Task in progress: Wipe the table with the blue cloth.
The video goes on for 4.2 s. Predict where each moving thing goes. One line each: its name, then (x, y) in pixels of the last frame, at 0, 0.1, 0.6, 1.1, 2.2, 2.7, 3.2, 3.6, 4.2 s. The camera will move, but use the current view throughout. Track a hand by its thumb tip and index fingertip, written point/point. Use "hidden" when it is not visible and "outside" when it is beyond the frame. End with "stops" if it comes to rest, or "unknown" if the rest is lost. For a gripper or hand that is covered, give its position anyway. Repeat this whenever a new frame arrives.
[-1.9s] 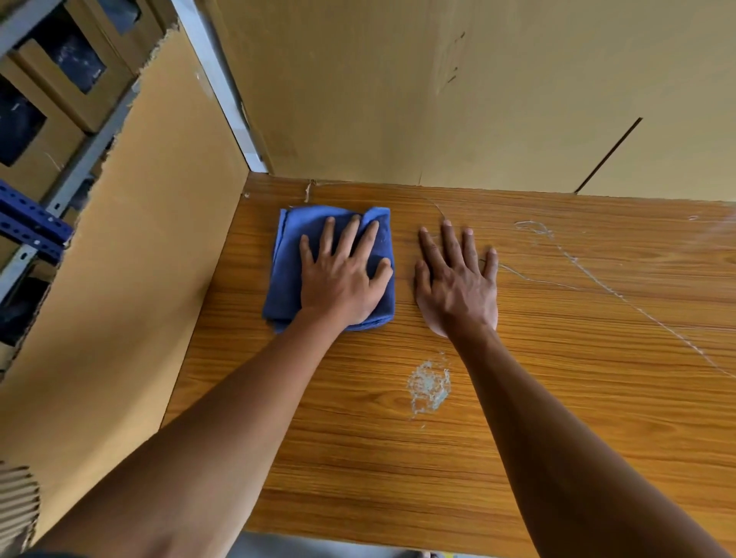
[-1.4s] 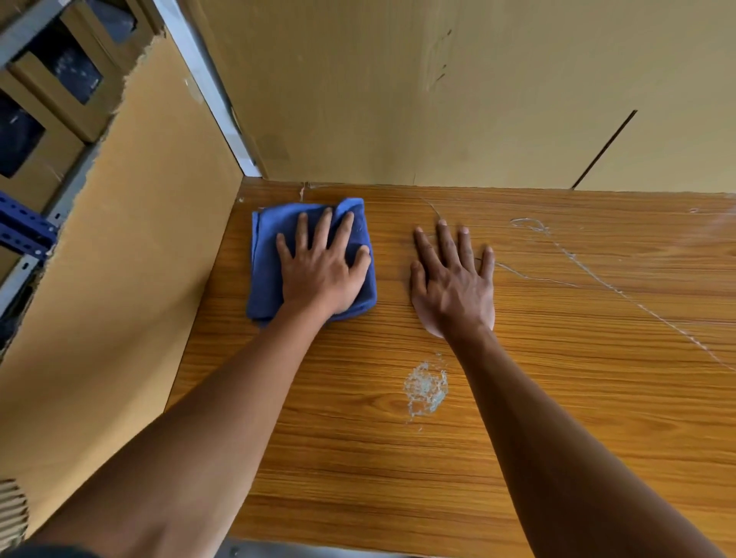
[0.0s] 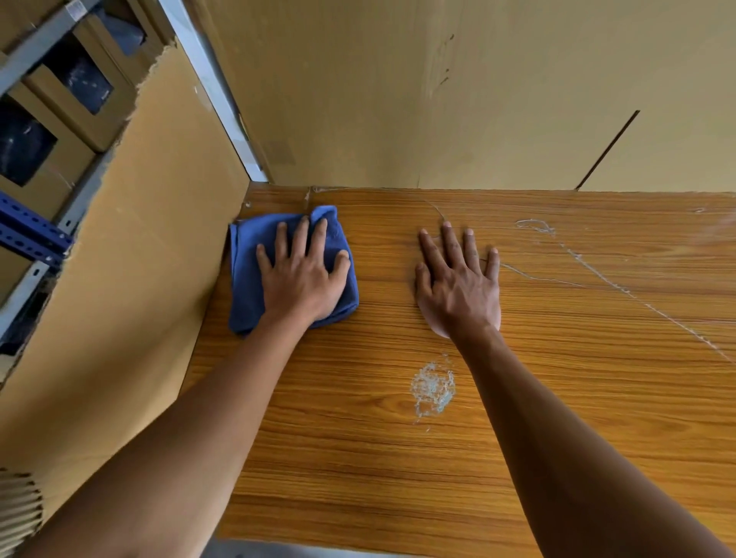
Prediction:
folded blue cloth: (291, 269) (287, 246) (282, 235) (280, 262) (277, 256) (272, 263) (268, 263) (270, 249) (262, 268)
left hand: (342, 253)/(319, 222) (336, 229)/(314, 202) (334, 224)/(318, 194) (326, 251)/(319, 222) (329, 252)/(317, 221) (324, 262)/(308, 229) (318, 263)/(303, 229) (318, 245)/(302, 213) (311, 263)/(295, 230)

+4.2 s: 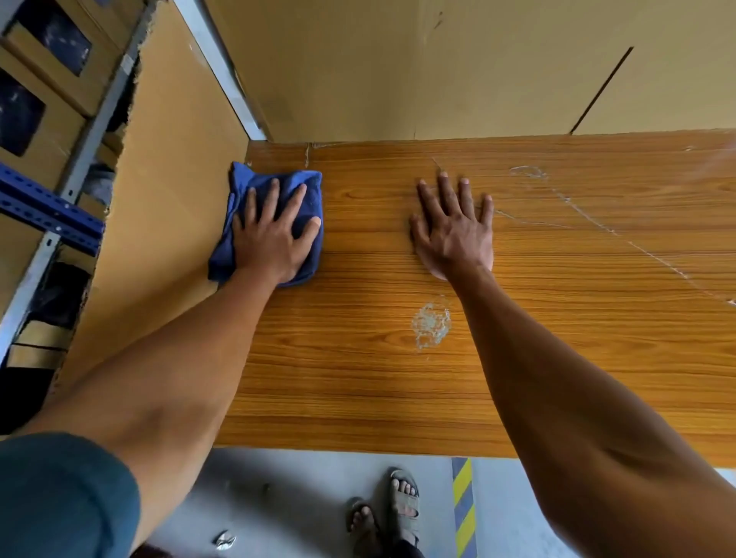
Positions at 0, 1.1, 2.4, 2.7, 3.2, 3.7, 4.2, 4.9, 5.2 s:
folded blue cloth: (270, 224) (261, 297) (267, 271) (268, 269) (277, 227) (277, 221) (269, 274) (259, 326) (253, 354)
left hand: (315, 218)/(298, 187) (311, 292)/(295, 255) (316, 264)/(296, 228) (316, 263)/(296, 227) (324, 220)/(305, 185) (325, 216)/(300, 181) (325, 269)/(297, 231) (307, 324)/(296, 283) (300, 360)/(289, 314)
right hand: (417, 212)/(429, 177) (367, 273)/(395, 231) (365, 272)/(393, 230) (367, 272)/(393, 230) (366, 272)/(392, 230) (366, 272)/(391, 230) (365, 273)/(392, 231) (346, 323)/(370, 276) (347, 320)/(369, 274)

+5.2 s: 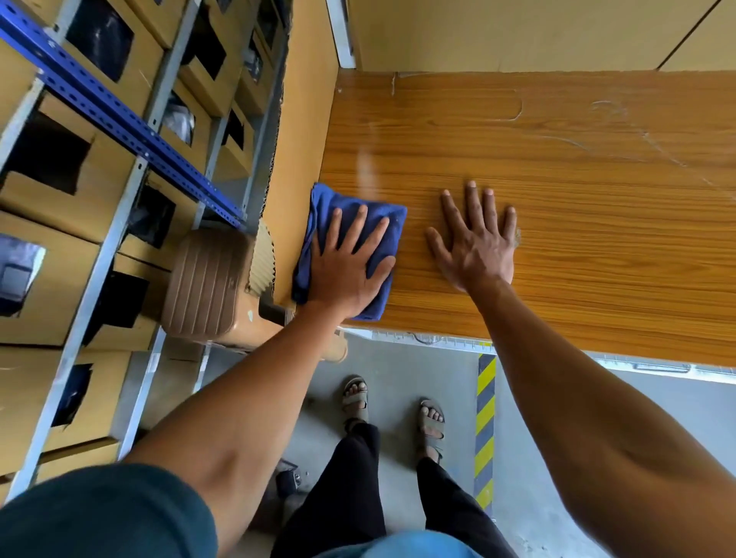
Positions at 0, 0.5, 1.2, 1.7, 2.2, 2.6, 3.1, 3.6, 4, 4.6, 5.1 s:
folded blue cloth: (348, 253) (355, 218) (352, 228) (359, 197) (352, 228) (346, 260) (357, 213) (359, 193) (348, 261) (373, 277) (401, 282)
left hand: (388, 260)/(379, 223) (392, 225)/(385, 190) (392, 236)/(382, 200) (405, 195)/(389, 161) (396, 228)/(379, 193) (390, 262)/(376, 225) (402, 211)/(385, 177) (405, 188)/(387, 157) (390, 260)/(373, 223) (421, 278)/(404, 239) (458, 286)/(443, 245)
right hand: (433, 227)/(453, 191) (432, 227)/(452, 190) (433, 227)/(453, 190) (435, 226)/(453, 190) (433, 226)/(452, 190) (435, 227)/(455, 190) (435, 225)/(454, 188) (435, 225)/(454, 187) (435, 225)/(456, 189) (443, 221)/(454, 190) (499, 231)/(511, 197)

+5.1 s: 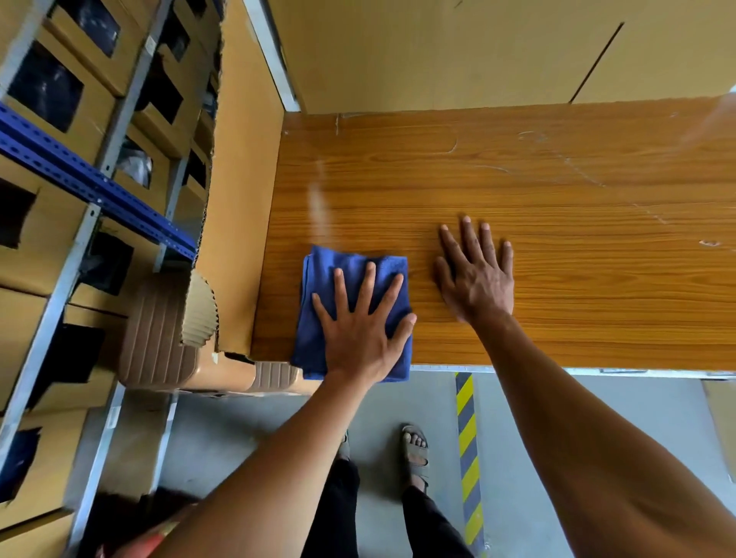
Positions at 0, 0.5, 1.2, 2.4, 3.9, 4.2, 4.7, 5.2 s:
folded blue cloth: (353, 314) (353, 262) (351, 294) (353, 251) (352, 251) (350, 175) (349, 171) (347, 179)
left hand: (409, 313)/(391, 274) (399, 259)/(390, 227) (400, 290)/(388, 254) (401, 251)/(377, 210) (397, 245)/(380, 215) (393, 169)/(379, 145) (391, 162)/(373, 138) (390, 168)/(370, 144)
right hand: (443, 257)/(451, 223) (444, 253)/(455, 219) (443, 253)/(456, 219) (443, 253)/(455, 220) (431, 208)/(444, 178) (429, 181)/(447, 152) (429, 179)/(448, 149) (429, 178)/(449, 146)

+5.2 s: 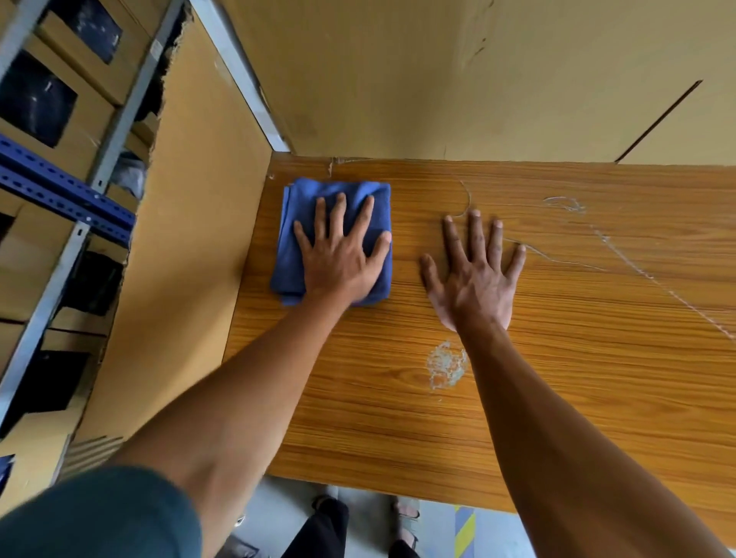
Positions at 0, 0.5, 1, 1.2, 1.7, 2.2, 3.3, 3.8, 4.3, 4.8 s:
folded blue cloth: (333, 242) (340, 269) (349, 274) (350, 229) (355, 249) (346, 264) (368, 294) (432, 216) (428, 250) (429, 251)
left hand: (385, 234)/(365, 200) (392, 267)/(376, 229) (399, 275)/(383, 237) (404, 226)/(385, 189) (410, 246)/(392, 208) (400, 262)/(381, 225) (423, 296)/(407, 253) (491, 210)/(466, 175) (485, 242)/(460, 204) (481, 246)/(463, 212)
right hand: (430, 254)/(458, 215) (429, 254)/(459, 215) (430, 254)/(459, 216) (430, 253)/(459, 215) (432, 252)/(460, 214) (432, 253)/(459, 215) (450, 265)/(466, 230) (528, 252)/(542, 214) stops

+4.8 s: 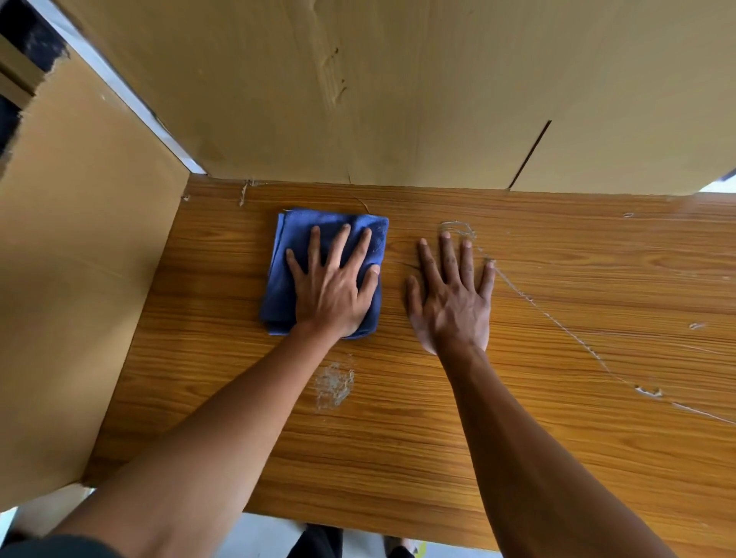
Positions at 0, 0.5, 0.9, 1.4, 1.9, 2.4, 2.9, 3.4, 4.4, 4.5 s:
folded blue cloth: (327, 273) (329, 257) (324, 268) (313, 262) (311, 262) (313, 280) (328, 265) (337, 247) (338, 234) (335, 273)
left hand: (374, 269)/(363, 235) (375, 255)/(361, 223) (368, 262)/(355, 225) (354, 258)/(342, 223) (353, 254)/(342, 220) (357, 276)/(347, 241) (371, 260)/(359, 227) (381, 242)/(367, 210) (384, 230)/(370, 200) (382, 270)/(368, 236)

